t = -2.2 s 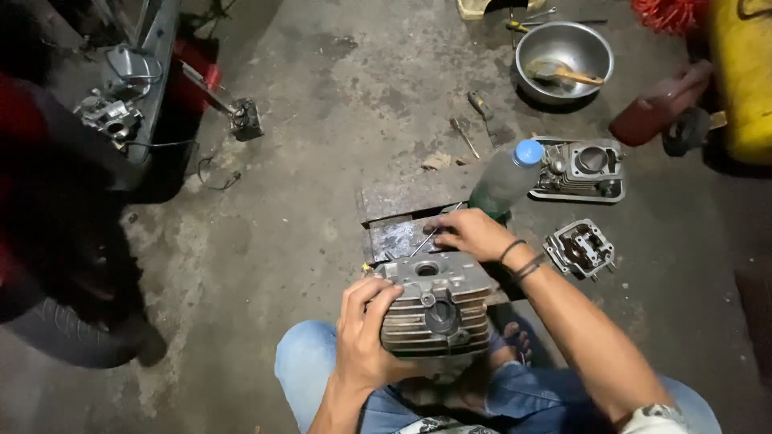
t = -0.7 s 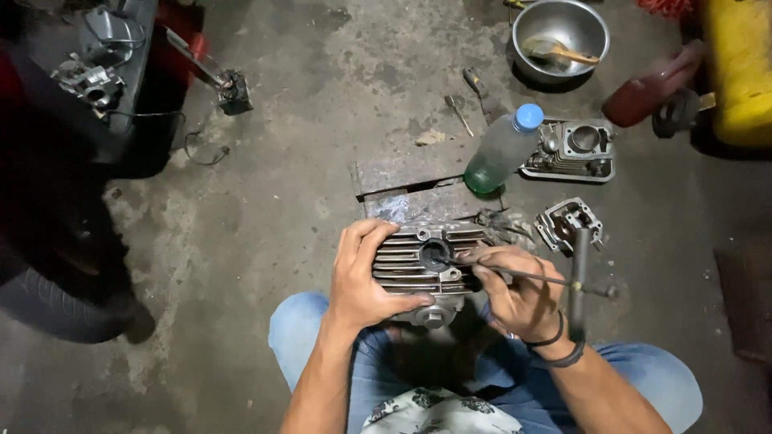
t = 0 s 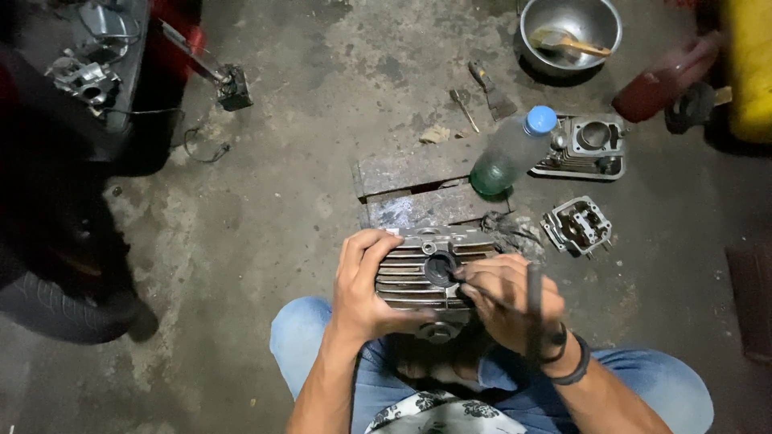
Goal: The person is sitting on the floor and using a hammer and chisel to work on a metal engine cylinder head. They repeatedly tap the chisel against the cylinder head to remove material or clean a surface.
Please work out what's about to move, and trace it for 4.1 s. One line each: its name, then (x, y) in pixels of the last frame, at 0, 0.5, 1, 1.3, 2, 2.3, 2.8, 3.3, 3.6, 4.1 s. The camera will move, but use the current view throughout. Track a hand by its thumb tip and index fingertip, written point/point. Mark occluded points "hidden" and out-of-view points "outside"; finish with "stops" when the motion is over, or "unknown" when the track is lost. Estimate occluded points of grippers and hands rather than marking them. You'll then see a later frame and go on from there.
T-handle metal scraping tool: (507, 304) (521, 296) (512, 297) (525, 290) (515, 295) (507, 294) (524, 291) (527, 291) (560, 302) (529, 291)
right hand: (459, 287)/(465, 285) (476, 281)/(473, 281) (475, 278)/(481, 288) (480, 276)/(479, 285) (470, 280)/(468, 284) (463, 276)/(469, 282) (481, 281)/(482, 279) (477, 274)/(477, 276) (496, 286)/(492, 287) (478, 271)/(482, 278)

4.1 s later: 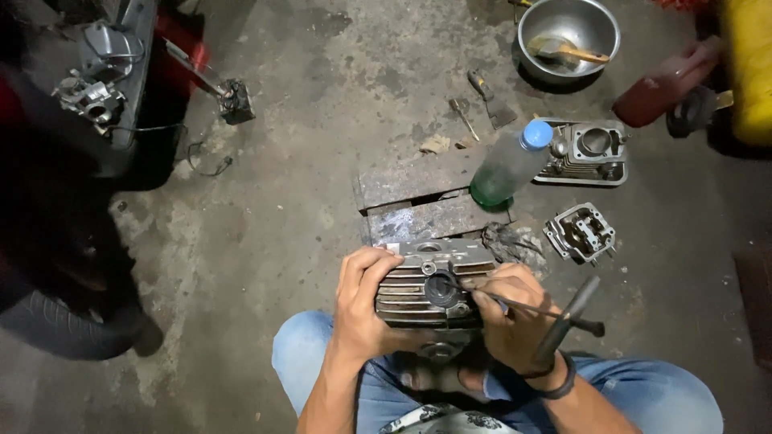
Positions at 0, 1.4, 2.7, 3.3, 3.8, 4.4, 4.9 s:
T-handle metal scraping tool: (531, 309) (523, 305) (513, 316) (517, 316) (551, 291) (535, 294) (536, 301)
right hand: (479, 289)/(483, 295) (476, 292)/(474, 302) (462, 295)/(453, 289) (462, 300)/(459, 296) (496, 282)/(496, 287) (483, 280)/(480, 295) (485, 284)/(481, 292)

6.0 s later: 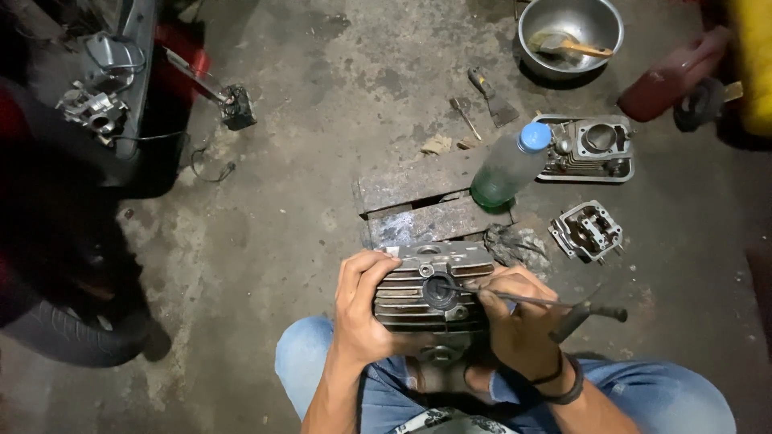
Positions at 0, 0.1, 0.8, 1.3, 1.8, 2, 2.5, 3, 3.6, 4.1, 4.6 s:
T-handle metal scraping tool: (538, 301) (538, 302) (538, 301) (539, 309) (535, 312) (541, 307) (537, 301) (539, 296) (541, 297) (522, 311) (526, 307)
left hand: (441, 339)/(396, 262) (441, 337)/(396, 263) (440, 339)/(396, 263) (442, 335)/(397, 262) (440, 340)/(396, 263) (442, 334)/(396, 262) (442, 335)/(397, 261) (438, 336)/(397, 262) (435, 323)/(398, 246) (438, 329)/(396, 256) (439, 329)/(399, 260)
right hand: (483, 290)/(486, 290) (486, 290)/(484, 290) (485, 286)/(483, 298) (484, 296)/(480, 289) (484, 295)/(482, 292) (488, 291)/(484, 292) (485, 291)/(482, 291) (488, 293)/(487, 287) (496, 290)/(485, 286) (463, 292)/(466, 296) (473, 291)/(473, 302)

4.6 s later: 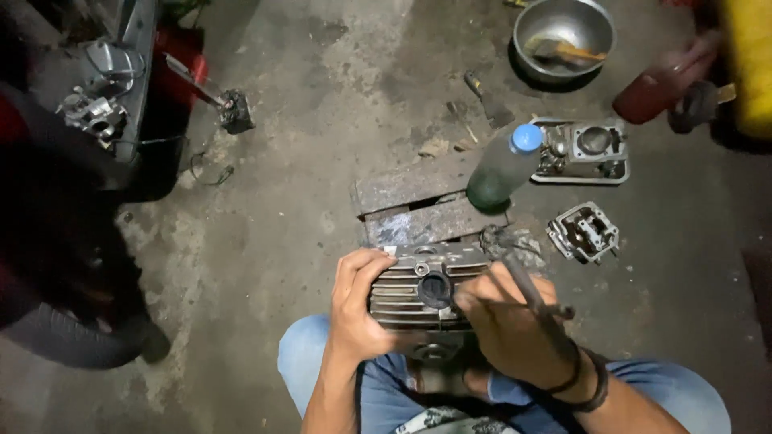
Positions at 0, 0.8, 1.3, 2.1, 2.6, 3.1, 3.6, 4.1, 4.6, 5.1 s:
T-handle metal scraping tool: (519, 306) (493, 297) (478, 297) (484, 306) (474, 322) (523, 317) (549, 307) (546, 332) (539, 316) (527, 311)
right hand: (466, 291)/(467, 302) (441, 284)/(450, 295) (434, 288)/(448, 304) (443, 299)/(453, 306) (430, 299)/(443, 311) (494, 299)/(465, 293) (633, 334)/(495, 281) (583, 349)/(538, 339) (577, 316)/(543, 321) (533, 294)/(524, 313)

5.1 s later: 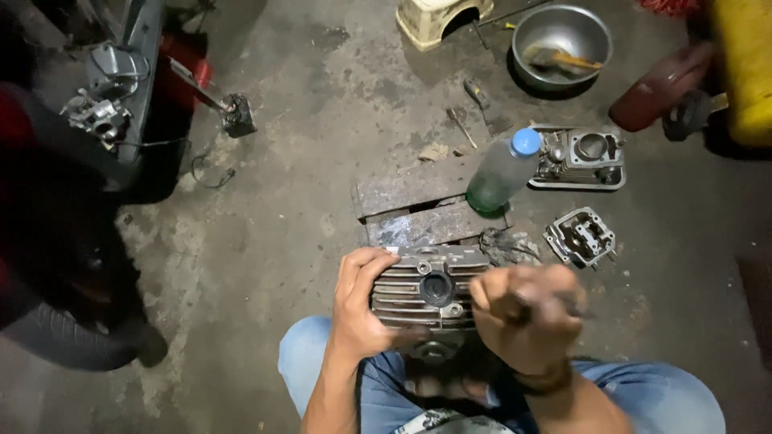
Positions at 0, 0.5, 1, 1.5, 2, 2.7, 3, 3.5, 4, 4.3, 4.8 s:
T-handle metal scraping tool: (528, 307) (509, 299) (496, 296) (511, 288) (537, 294) (521, 283) (515, 282) (508, 259) (511, 255) (522, 259) (511, 257)
right hand: (534, 291)/(526, 309) (490, 282)/(479, 294) (465, 298)/(448, 291) (510, 278)/(503, 278) (549, 292)/(556, 285) (548, 275)/(541, 279) (551, 278)/(521, 274) (559, 223)/(539, 223) (562, 219)/(544, 216) (580, 225)/(558, 224) (531, 231)/(514, 224)

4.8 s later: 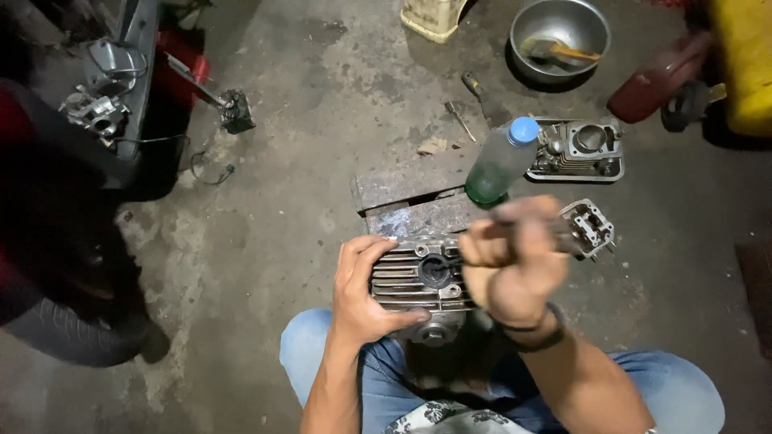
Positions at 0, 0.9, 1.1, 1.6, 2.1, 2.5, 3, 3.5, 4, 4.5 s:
T-handle metal scraping tool: (509, 242) (484, 249) (489, 249) (483, 240) (489, 234) (486, 241) (482, 233) (492, 234) (504, 250) (513, 252)
right hand: (529, 216)/(511, 210) (478, 232)/(459, 228) (486, 235)/(466, 229) (470, 220)/(446, 218) (475, 216)/(451, 213) (491, 219)/(467, 213) (461, 216)/(440, 218) (485, 217)/(463, 217) (499, 236)/(481, 245) (518, 233)/(502, 241)

